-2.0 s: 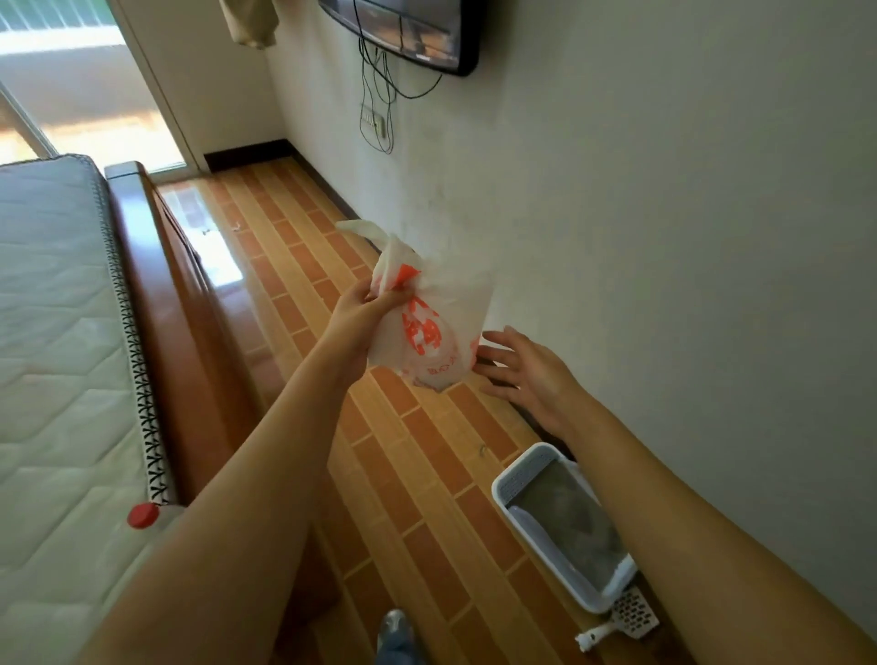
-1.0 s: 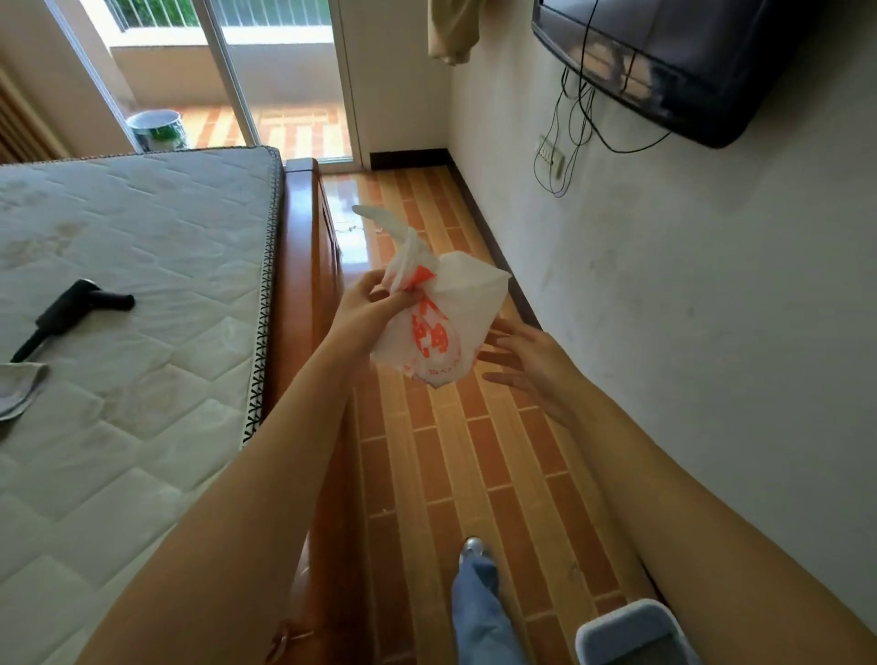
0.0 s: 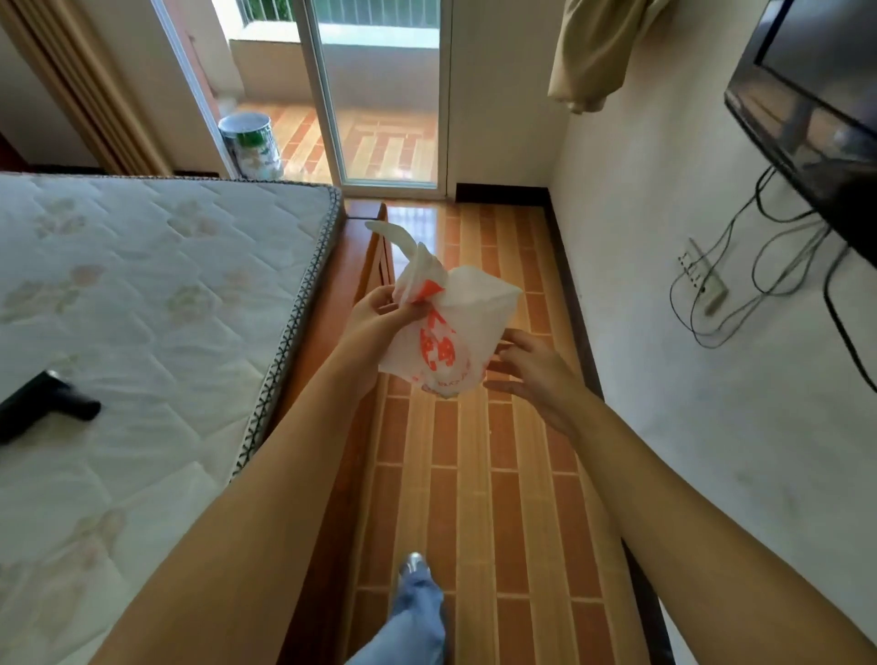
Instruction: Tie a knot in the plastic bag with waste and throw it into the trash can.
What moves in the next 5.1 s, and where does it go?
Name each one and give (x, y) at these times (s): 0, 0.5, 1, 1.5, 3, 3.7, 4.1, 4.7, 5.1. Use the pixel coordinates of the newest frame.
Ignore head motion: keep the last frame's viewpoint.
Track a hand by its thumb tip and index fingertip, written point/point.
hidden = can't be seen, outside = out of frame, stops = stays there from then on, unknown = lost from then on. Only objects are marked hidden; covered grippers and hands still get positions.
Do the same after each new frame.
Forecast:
white plastic bag with red print: (445, 325) (425, 185) (439, 114) (414, 75) (319, 23) (252, 18) (237, 20) (227, 30) (225, 58)
left hand: (436, 304)/(424, 292) (412, 164)/(407, 164) (429, 100)/(422, 101) (408, 59)/(400, 66) (311, 23)/(306, 20) (245, 19)/(240, 13) (231, 21)/(225, 15) (220, 28)/(214, 28) (218, 53)/(214, 56)
right hand: (491, 348)/(482, 332) (460, 200)/(453, 193) (465, 125)/(457, 124) (434, 85)/(427, 86) (335, 35)/(327, 38) (273, 26)/(265, 27) (255, 23)/(248, 23) (240, 29)/(235, 29) (237, 56)/(231, 52)

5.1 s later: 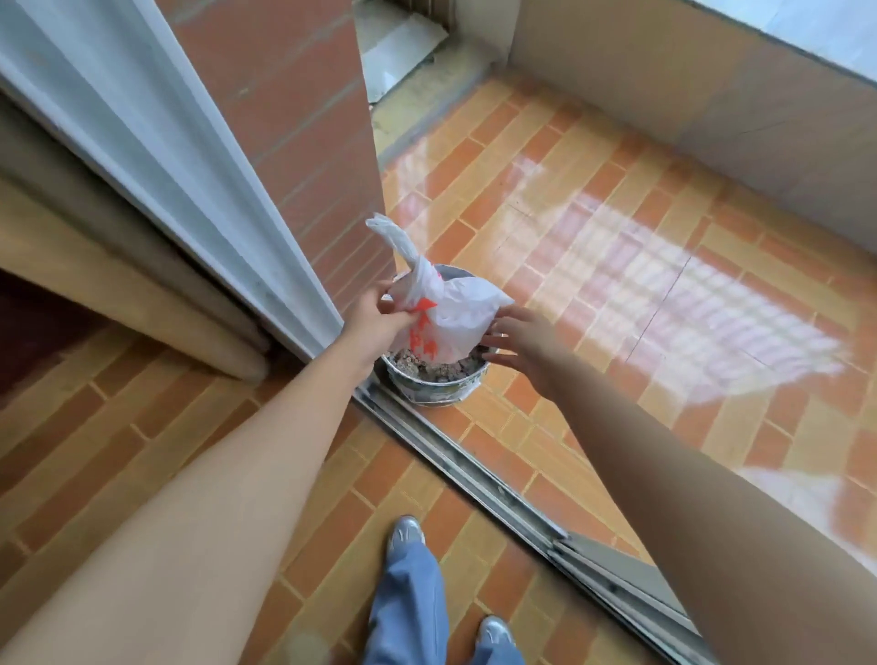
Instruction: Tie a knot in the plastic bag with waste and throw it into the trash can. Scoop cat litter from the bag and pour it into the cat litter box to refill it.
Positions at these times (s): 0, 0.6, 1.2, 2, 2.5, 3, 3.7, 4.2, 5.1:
white plastic bag with red print: (445, 314) (439, 328) (429, 341) (423, 343) (423, 343) (423, 343) (423, 343) (423, 343) hidden
left hand: (424, 304)/(410, 284) (426, 326)/(419, 315) (412, 341)/(405, 316) (400, 282)/(408, 250) (374, 298)/(404, 233) (368, 425)/(384, 326) outside unknown
right hand: (492, 331)/(478, 320) (463, 336)/(454, 330) (456, 347)/(453, 334) (545, 293)/(536, 266) (653, 370)/(630, 308) (803, 623)/(830, 471) unknown

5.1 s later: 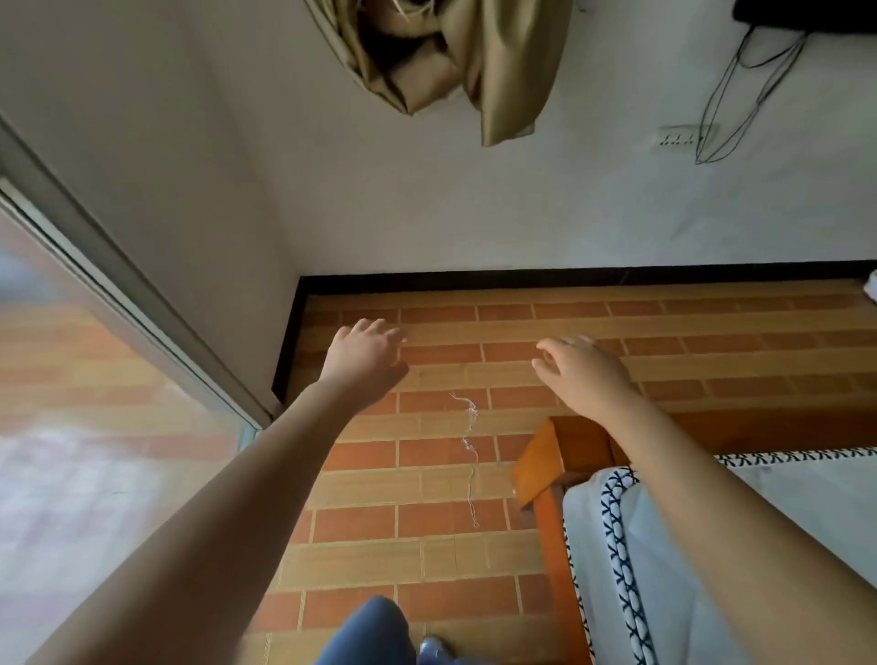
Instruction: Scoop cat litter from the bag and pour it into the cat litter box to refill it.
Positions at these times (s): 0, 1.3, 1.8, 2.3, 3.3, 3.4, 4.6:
left hand: (407, 354)/(407, 327) (632, 179)/(636, 176) (769, 155)/(775, 154) (869, 162)/(868, 164) outside outside outside
right hand: (534, 355)/(536, 338) (708, 217)/(715, 225) (846, 196)/(849, 207) outside outside outside outside

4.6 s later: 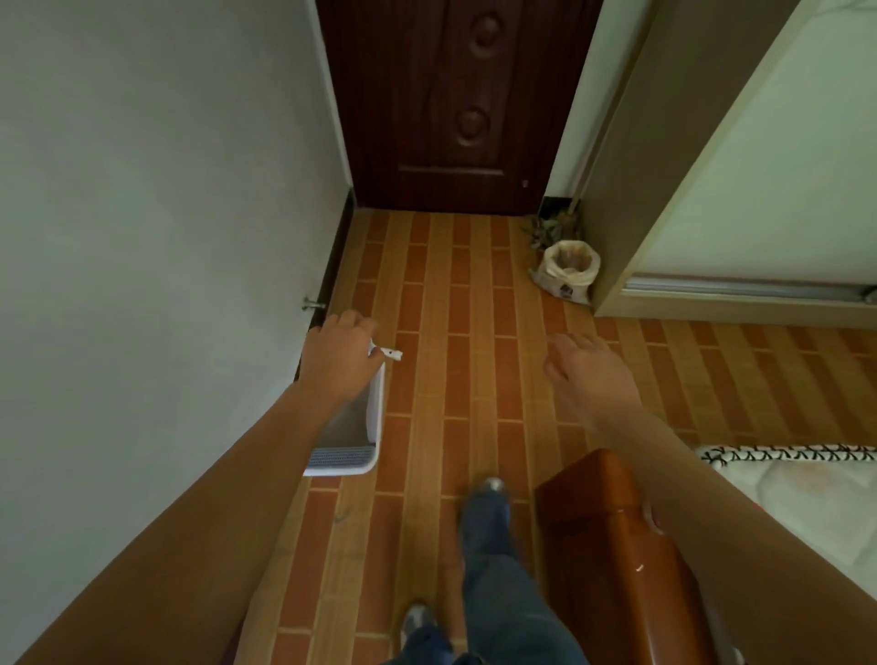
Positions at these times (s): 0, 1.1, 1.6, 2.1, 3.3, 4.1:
pale yellow cat litter bag: (567, 271) (567, 271) (567, 271) (567, 271) (570, 264) (543, 257)
white paper cup: hidden (570, 266) (570, 266) (570, 266) (570, 266) (543, 262)
left hand: (380, 343)/(375, 320) (546, 161)/(547, 153) (566, 139)/(567, 137) (573, 163)/(569, 158) (549, 253)/(544, 255) (514, 253)/(513, 255)
right hand: (546, 355)/(548, 334) (648, 189)/(652, 186) (639, 156)/(647, 156) (641, 179)/(647, 180) (589, 270)/(587, 280) (565, 258)/(565, 265)

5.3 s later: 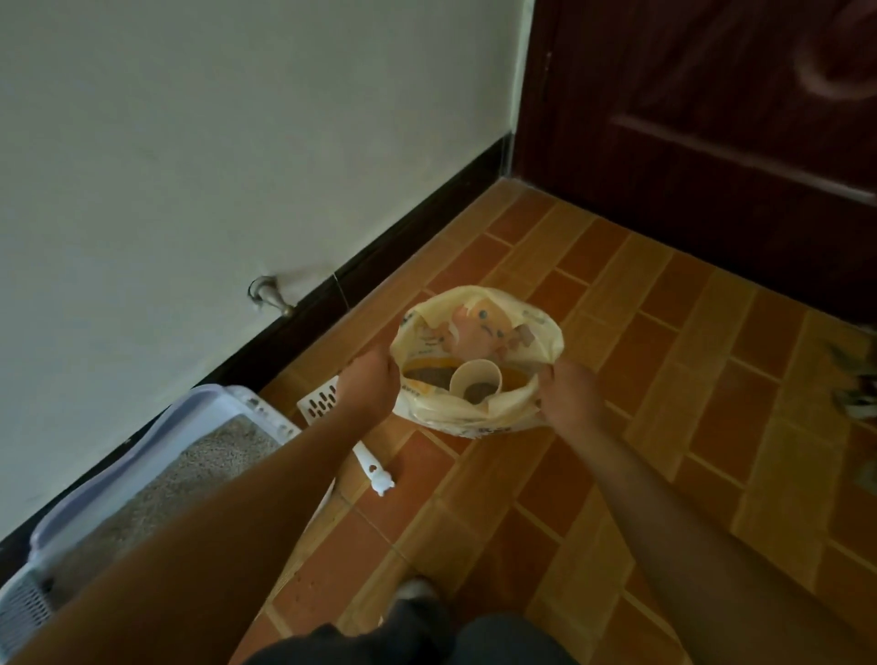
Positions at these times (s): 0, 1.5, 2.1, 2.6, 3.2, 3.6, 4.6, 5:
pale yellow cat litter bag: (476, 362) (474, 386) (479, 392) (486, 398) (490, 400) (495, 400) (482, 403) (473, 398)
white paper cup: (476, 383) (451, 404) (438, 410) (429, 412) (442, 412) (435, 409) (410, 406) (420, 399)
left hand: (390, 351)/(393, 358) (392, 393)/(395, 382) (394, 399)/(397, 384) (396, 404)/(400, 391) (398, 404)/(401, 391) (397, 403)/(401, 392) (382, 404)/(383, 390) (374, 405)/(376, 388)
right hand: (545, 366)/(545, 385) (480, 401)/(480, 371) (452, 438)/(450, 399) (439, 432)/(444, 390) (456, 427)/(453, 386) (438, 433)/(436, 386) (400, 431)/(417, 384) (417, 420)/(442, 360)

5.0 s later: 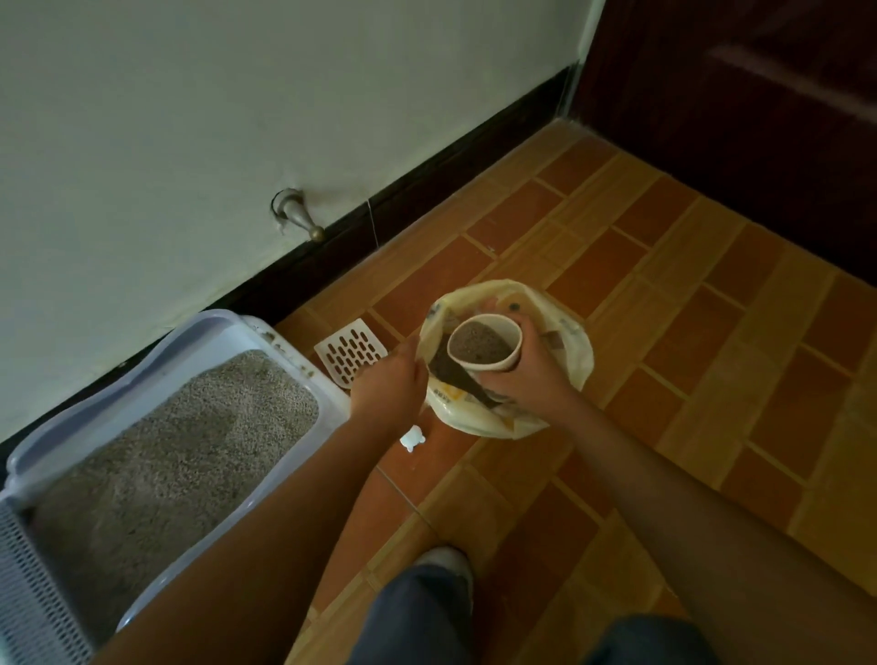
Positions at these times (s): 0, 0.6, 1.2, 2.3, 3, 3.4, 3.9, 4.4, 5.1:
pale yellow cat litter bag: (507, 361) (519, 337) stops
white paper cup: (485, 348) (361, 330) (225, 401) (196, 442) (179, 438) (174, 434) (183, 417) (237, 371) (260, 321)
left hand: (421, 351)/(422, 333) (219, 524)/(200, 489) (161, 583)/(153, 545) (173, 579)/(168, 553) (175, 578)/(171, 557) (175, 574)/(176, 559) (166, 580)/(167, 553) (186, 558)/(185, 536) (225, 537)/(221, 507)
right hand: (470, 374)/(502, 308) (348, 374)/(371, 292) (227, 439)/(225, 363) (214, 462)/(170, 412) (215, 447)/(145, 428) (228, 440)/(158, 434) (233, 432)/(160, 417) (231, 418)/(234, 337) (254, 361)/(257, 285)

